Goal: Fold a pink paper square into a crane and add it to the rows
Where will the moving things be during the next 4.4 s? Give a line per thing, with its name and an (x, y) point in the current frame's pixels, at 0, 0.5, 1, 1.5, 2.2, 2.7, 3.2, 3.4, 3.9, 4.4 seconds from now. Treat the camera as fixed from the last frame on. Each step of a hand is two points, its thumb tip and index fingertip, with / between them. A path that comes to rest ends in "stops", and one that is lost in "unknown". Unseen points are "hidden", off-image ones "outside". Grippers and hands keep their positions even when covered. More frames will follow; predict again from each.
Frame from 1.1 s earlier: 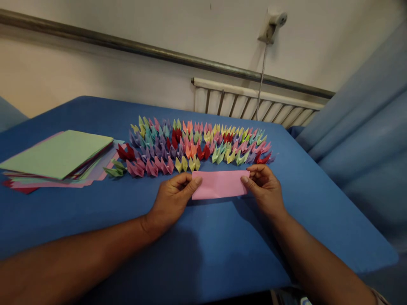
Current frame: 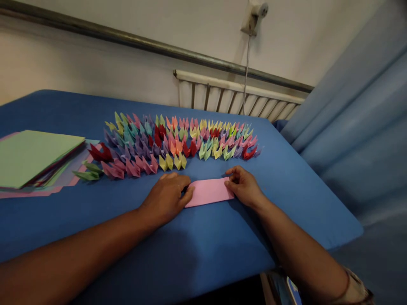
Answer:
pink origami paper: (210, 191) (214, 191) (209, 191) (209, 191) (202, 192) (202, 194) (210, 192) (211, 192) (204, 194) (204, 194)
left hand: (194, 188)/(187, 196) (200, 197)/(213, 193) (204, 223)/(216, 202) (205, 228)/(217, 202) (194, 232)/(206, 204) (195, 216)/(198, 192) (202, 242)/(208, 198) (201, 243)/(211, 203) (195, 203)/(198, 205) (194, 193)/(192, 168)
right hand: (226, 182)/(226, 176) (228, 185)/(224, 176) (227, 190)/(221, 182) (217, 225)/(218, 198) (211, 193)/(209, 193) (204, 197)/(209, 194) (234, 188)/(230, 175) (238, 183)/(232, 172) (209, 195)/(215, 183) (209, 191)/(213, 191)

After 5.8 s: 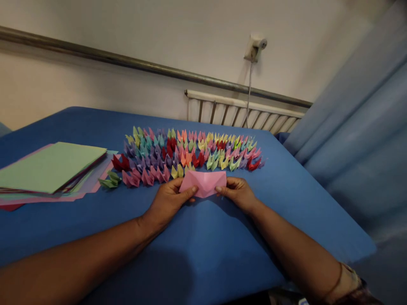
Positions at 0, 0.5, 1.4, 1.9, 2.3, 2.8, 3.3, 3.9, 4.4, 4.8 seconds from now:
pink origami paper: (204, 183) (206, 192) (211, 193) (208, 194) (208, 187) (208, 185) (208, 184) (208, 188) (205, 188) (193, 188)
left hand: (199, 187)/(197, 188) (202, 195)/(201, 187) (204, 197)/(197, 191) (204, 194)/(198, 188) (199, 186)/(196, 193) (199, 185)/(196, 191) (201, 187)/(199, 192) (201, 192)/(201, 193) (201, 197)/(204, 195) (200, 196)/(200, 201)
right hand: (215, 190)/(217, 192) (207, 202)/(204, 194) (206, 204)/(201, 204) (213, 192)/(216, 195) (220, 181)/(219, 187) (221, 185)/(218, 184) (218, 186)/(218, 188) (217, 191)/(217, 192) (218, 188)/(215, 193) (214, 194)/(211, 197)

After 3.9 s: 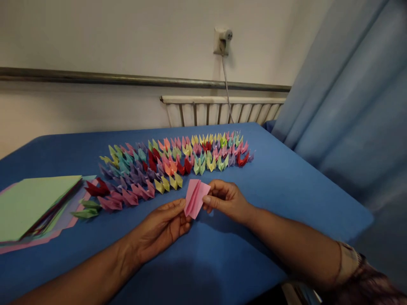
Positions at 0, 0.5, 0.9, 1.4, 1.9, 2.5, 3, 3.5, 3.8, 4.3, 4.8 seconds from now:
pink origami paper: (196, 197) (192, 199) (178, 202) (194, 200) (197, 200) (195, 202) (197, 220) (196, 206) (197, 202) (205, 189) (202, 200)
left hand: (190, 203)/(191, 204) (189, 209)/(194, 205) (187, 209)/(189, 214) (184, 194)/(179, 213) (189, 203)/(183, 209) (184, 202)/(186, 207) (197, 217)/(194, 221) (195, 206)/(190, 211) (199, 211)/(196, 203) (189, 209)/(191, 196) (196, 214)/(199, 213)
right hand: (202, 201)/(205, 200) (204, 197)/(204, 202) (200, 205)/(200, 207) (211, 197)/(203, 206) (198, 199)/(206, 205) (198, 203)/(207, 208) (199, 200)/(207, 205) (193, 206)/(196, 203) (197, 200)/(199, 199) (204, 189)/(204, 186) (205, 200)/(207, 197)

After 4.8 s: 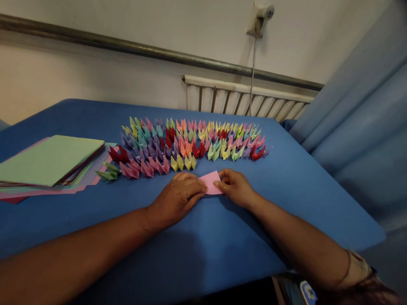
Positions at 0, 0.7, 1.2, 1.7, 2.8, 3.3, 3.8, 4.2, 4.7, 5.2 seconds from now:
left hand: (204, 194)/(208, 194) (205, 204)/(209, 191) (206, 197)/(210, 196) (204, 195)/(206, 196) (205, 191)/(201, 195) (207, 192)/(202, 196) stops
right hand: (213, 183)/(216, 181) (216, 198)/(214, 192) (216, 201)/(218, 195) (219, 199)/(219, 199) (228, 192)/(229, 196) (229, 197)/(225, 199) (223, 195)/(224, 199) (222, 194)/(224, 199) (231, 192)/(229, 197) (231, 208)/(216, 197)

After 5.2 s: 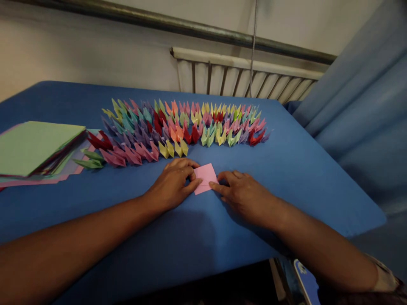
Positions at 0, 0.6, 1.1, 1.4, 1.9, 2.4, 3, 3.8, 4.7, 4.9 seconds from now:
left hand: (201, 180)/(194, 186) (197, 178)/(193, 183) (195, 183)/(192, 187) (191, 182)/(194, 181) (204, 205)/(208, 189) (199, 194)/(209, 189) (203, 207)/(212, 194) (200, 210)/(210, 201) (201, 193)/(204, 184) (200, 190)/(202, 185)
right hand: (224, 196)/(209, 186) (222, 197)/(210, 188) (222, 199)/(211, 188) (222, 199)/(211, 188) (216, 191)/(211, 187) (206, 169)/(205, 166) (213, 174)/(219, 171) (213, 174)/(212, 166) (215, 188)/(214, 189) (213, 184)/(215, 187)

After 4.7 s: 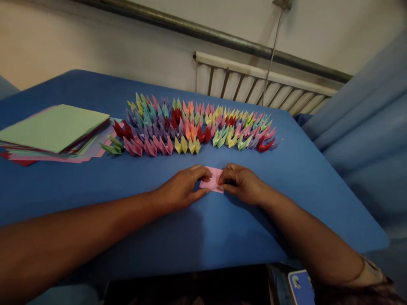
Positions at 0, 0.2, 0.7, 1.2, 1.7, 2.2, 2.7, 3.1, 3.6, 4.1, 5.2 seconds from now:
right hand: (222, 186)/(220, 187) (220, 183)/(221, 186) (219, 178)/(222, 182) (220, 179)/(223, 183) (223, 178)/(224, 182) (221, 177)/(223, 181) (220, 177)/(223, 184) (218, 179)/(220, 184) (218, 178)/(221, 184) (217, 178)/(221, 183) (220, 179)/(224, 183)

